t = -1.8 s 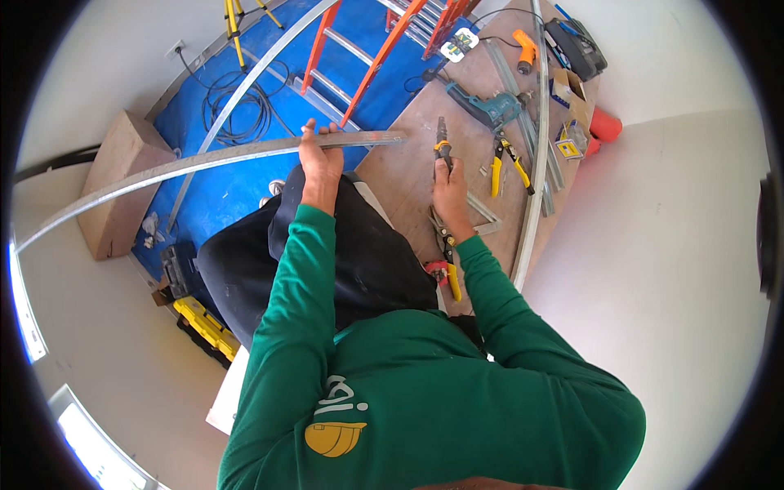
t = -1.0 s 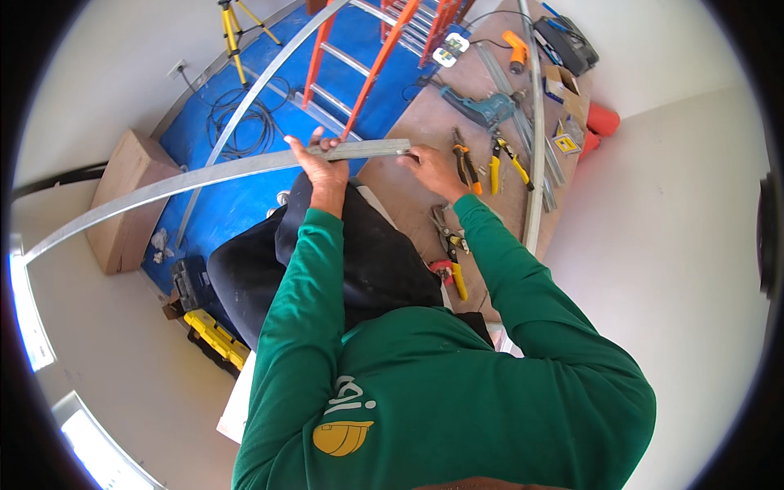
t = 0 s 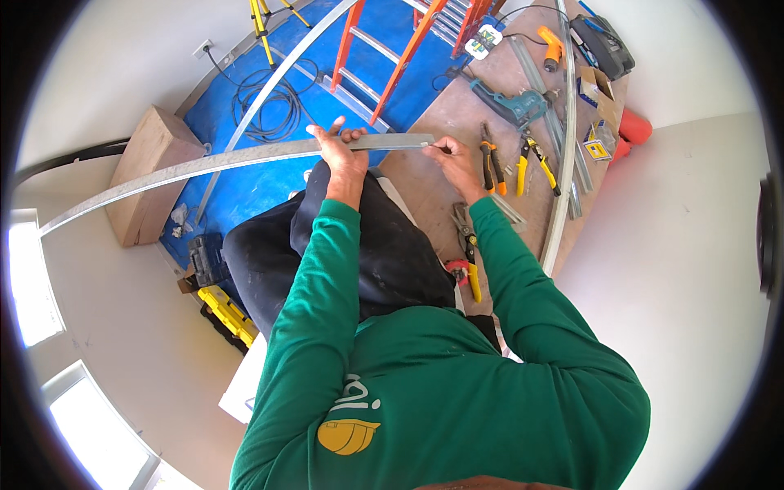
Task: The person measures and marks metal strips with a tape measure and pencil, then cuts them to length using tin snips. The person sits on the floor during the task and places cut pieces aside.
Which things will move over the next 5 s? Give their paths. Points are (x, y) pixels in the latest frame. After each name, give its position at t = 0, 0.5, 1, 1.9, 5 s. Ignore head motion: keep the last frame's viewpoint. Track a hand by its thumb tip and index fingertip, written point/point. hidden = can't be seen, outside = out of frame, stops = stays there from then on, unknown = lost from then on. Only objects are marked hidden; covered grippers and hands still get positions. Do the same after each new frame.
long galvanized metal angle strip: (220, 160) (221, 159) (187, 186) (156, 129) outside
left hand: (305, 129)/(342, 120) (308, 126)/(342, 121) (331, 152)/(362, 138) (148, 135)/(170, 106) outside
right hand: (426, 149)/(430, 153) (424, 152)/(432, 152) (387, 179)/(383, 153) (558, 117)/(558, 79) (705, 174)/(733, 145)

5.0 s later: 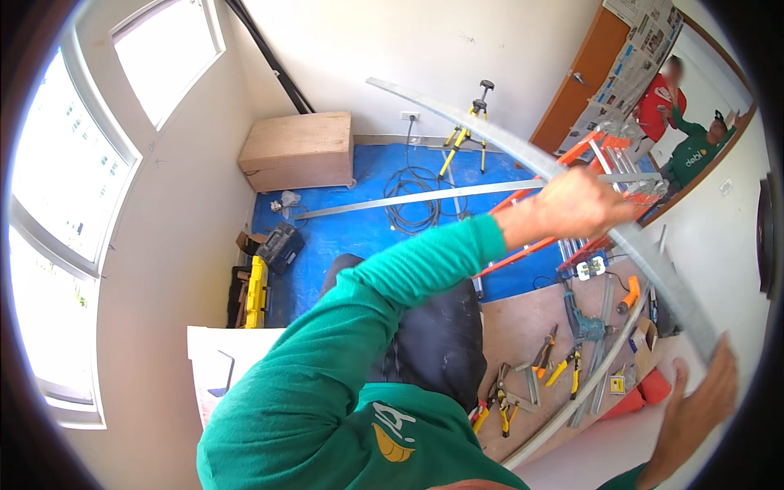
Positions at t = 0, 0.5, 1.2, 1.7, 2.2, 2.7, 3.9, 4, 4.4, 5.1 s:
long galvanized metal angle strip: (545, 165) (411, 203) (342, 211) (312, 201) (343, 243) (360, 234) (307, 208) (306, 208) (306, 207) (336, 240)
yellow-handled tin snips: (494, 396) (494, 396) (494, 396) (494, 396) (494, 396) (494, 396) (469, 344) (471, 335) (470, 331) (446, 354)
left hand: (611, 221)/(611, 217) (479, 264)/(488, 257) (281, 145)/(285, 128) (354, 262)/(380, 262) (336, 230)/(358, 240) (363, 236)/(380, 249) (343, 261)/(373, 277) stops
right hand: (684, 370)/(708, 347) (600, 415)/(610, 410) (463, 356)/(481, 351) (385, 312)/(399, 297) (561, 384)/(572, 383) (469, 424)/(506, 408) (464, 386)/(458, 369) (465, 378)/(461, 361) (471, 378)/(461, 358) (470, 404)/(461, 392)

